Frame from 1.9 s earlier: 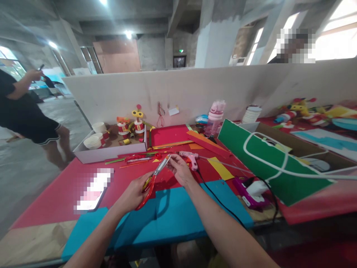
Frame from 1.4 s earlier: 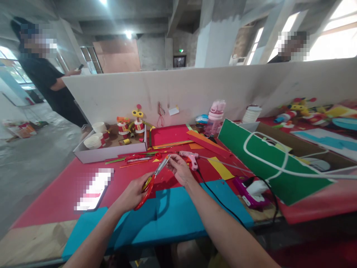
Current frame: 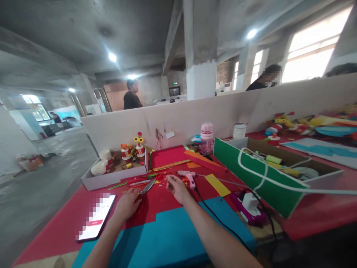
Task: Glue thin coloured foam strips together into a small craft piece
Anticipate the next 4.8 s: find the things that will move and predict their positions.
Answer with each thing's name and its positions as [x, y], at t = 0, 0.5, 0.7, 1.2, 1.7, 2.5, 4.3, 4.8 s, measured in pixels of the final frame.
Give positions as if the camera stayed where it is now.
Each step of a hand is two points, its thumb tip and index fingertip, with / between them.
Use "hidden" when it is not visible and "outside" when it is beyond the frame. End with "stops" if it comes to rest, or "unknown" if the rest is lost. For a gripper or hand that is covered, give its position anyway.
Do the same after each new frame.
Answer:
scissors with yellow and red handles: [142, 192] [133, 200] stops
pink hot glue gun: [189, 176] [189, 176] [189, 176] [189, 176] [189, 176] [189, 176] [188, 177] [185, 170]
small yellow-green folded foam piece: [167, 179] [166, 177] [166, 177] [165, 178] [163, 177] [162, 178] [160, 182] [159, 181]
left hand: [139, 197]/[142, 189] [166, 182]/[168, 181] [165, 180]/[166, 181] [165, 181]/[165, 178] [162, 180]/[162, 177] [162, 182]/[160, 178] [161, 180]/[160, 178] [160, 179]/[158, 178]
right hand: [168, 177]/[168, 178] [167, 176]/[167, 175] [167, 177]/[167, 175] [165, 178]/[166, 178] [163, 182]/[165, 175] [163, 181]/[166, 177] [189, 179]/[193, 178] [184, 171]/[184, 176]

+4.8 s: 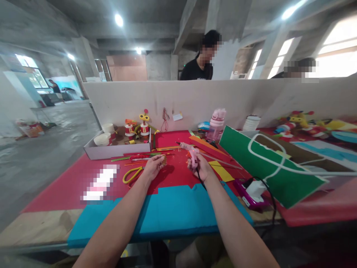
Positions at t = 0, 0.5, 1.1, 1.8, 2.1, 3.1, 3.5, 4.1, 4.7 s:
pink hot glue gun: [191, 152] [183, 153] [182, 154] [181, 155] [181, 155] [182, 154] [188, 152] [195, 155] [196, 159]
right hand: [191, 153]/[189, 157] [183, 156]/[182, 160] [181, 158]/[180, 161] [181, 158]/[181, 162] [181, 158]/[182, 162] [181, 158]/[183, 162] [184, 157]/[186, 158] [193, 158]/[197, 162] [169, 154]/[167, 158]

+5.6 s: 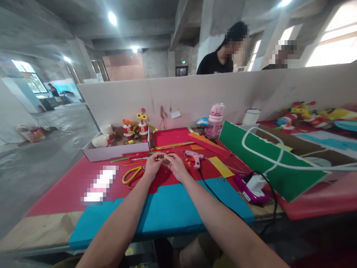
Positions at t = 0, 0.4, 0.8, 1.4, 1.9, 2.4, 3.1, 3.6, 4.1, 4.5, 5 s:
small yellow-green folded foam piece: [163, 158] [164, 158] [164, 158] [166, 159] [169, 160] [170, 160] [170, 160] [169, 156] [167, 157] [168, 158] [169, 159]
left hand: [166, 159]/[165, 154] [166, 160]/[166, 155] [166, 160]/[166, 156] [165, 157]/[165, 153] [164, 156]/[166, 154] [166, 158]/[169, 155] [164, 157]/[167, 154] [161, 153]/[162, 158] [160, 158]/[167, 151] stops

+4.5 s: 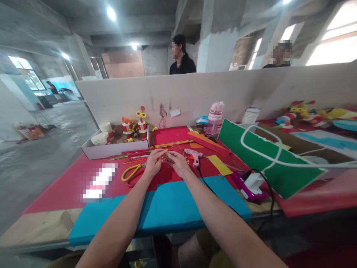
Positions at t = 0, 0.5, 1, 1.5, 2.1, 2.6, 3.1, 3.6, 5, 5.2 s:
small yellow-green folded foam piece: [167, 156] [168, 157] [166, 155] [164, 152] [165, 152] [166, 156] [162, 150] [160, 148] [165, 154] [164, 155]
left hand: [161, 156]/[168, 150] [161, 155]/[163, 147] [166, 157]/[165, 153] [162, 154]/[160, 151] [161, 154]/[159, 150] [166, 156]/[166, 155] [156, 151]/[155, 150] [155, 151]/[154, 148] [163, 155]/[162, 155] [163, 155]/[162, 155]
right hand: [167, 154]/[168, 153] [169, 152]/[170, 152] [169, 151]/[169, 153] [170, 152]/[170, 151] [176, 145]/[172, 151] [166, 157]/[167, 155] [178, 148]/[179, 149] [181, 143]/[177, 149] [168, 155]/[170, 152] [166, 156]/[169, 153]

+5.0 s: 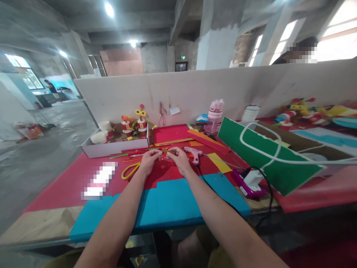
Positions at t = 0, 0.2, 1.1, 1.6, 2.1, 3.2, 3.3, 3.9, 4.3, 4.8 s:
small yellow-green folded foam piece: [165, 152] [164, 153] [174, 144] [173, 146] [167, 151] [164, 150] [165, 151] [165, 150] [151, 145] [157, 142]
left hand: [163, 153]/[162, 153] [162, 153]/[161, 153] [156, 149]/[155, 151] [155, 153]/[158, 154] [164, 153]/[163, 150] [158, 150]/[158, 148] [159, 150]/[159, 148] [159, 151]/[158, 149] [148, 145]/[146, 143] [156, 140]/[158, 139]
right hand: [168, 153]/[169, 151] [166, 154]/[168, 151] [180, 145]/[183, 144] [176, 145]/[177, 145] [167, 152]/[168, 149] [176, 144]/[172, 148] [175, 144]/[171, 149] [171, 151]/[172, 149] [174, 149]/[174, 150] [169, 153]/[167, 154]

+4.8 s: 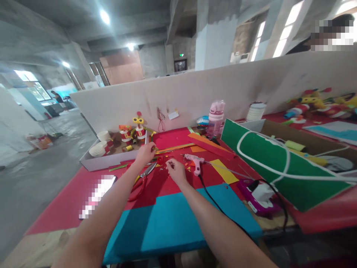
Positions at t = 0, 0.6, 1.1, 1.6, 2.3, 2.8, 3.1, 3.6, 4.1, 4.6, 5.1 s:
long red foam strip: hidden hidden hidden hidden [154, 156] [157, 157] [160, 169] [162, 176] [163, 179] [165, 180] [166, 181]
left hand: [154, 150]/[156, 148] [154, 146]/[154, 149] [153, 147]/[155, 147] [156, 146]/[157, 148] [153, 152]/[155, 155] [158, 155]/[159, 155] [157, 152]/[153, 156] [152, 157]/[154, 163] [157, 163]/[157, 165] [158, 163]/[157, 170] [158, 163]/[156, 172]
right hand: [168, 163]/[166, 165] [168, 163]/[166, 165] [167, 163]/[166, 166] [168, 164]/[166, 166] [167, 160]/[167, 163] [163, 161]/[161, 158] [164, 162]/[161, 165] [160, 166]/[160, 168] [160, 164]/[156, 171] stops

